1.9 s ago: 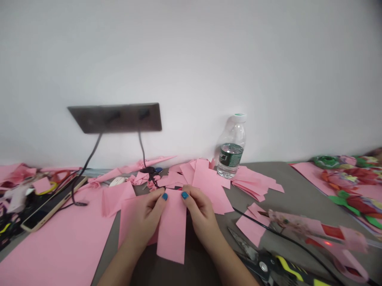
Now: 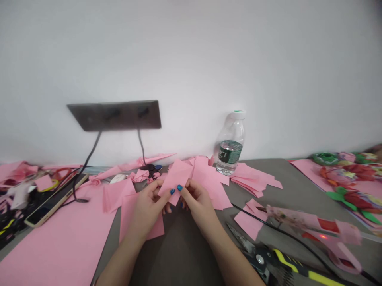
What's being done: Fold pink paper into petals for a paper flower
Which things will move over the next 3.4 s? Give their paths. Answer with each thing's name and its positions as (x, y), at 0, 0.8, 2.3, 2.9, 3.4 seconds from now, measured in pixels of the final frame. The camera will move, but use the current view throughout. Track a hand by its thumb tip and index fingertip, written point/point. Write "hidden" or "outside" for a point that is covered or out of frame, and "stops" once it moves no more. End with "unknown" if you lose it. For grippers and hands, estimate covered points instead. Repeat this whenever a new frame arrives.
pink paper strip: (176, 182) (181, 183) (181, 179) (179, 186) (179, 191)
left hand: (174, 188)/(173, 188) (179, 194)/(178, 184) (179, 191)/(171, 209) (166, 195)/(148, 206) (164, 181)/(164, 178)
right hand: (176, 184)/(185, 195) (181, 185)/(180, 189) (176, 187)/(180, 199) (190, 189)/(190, 171) (195, 178)/(194, 184)

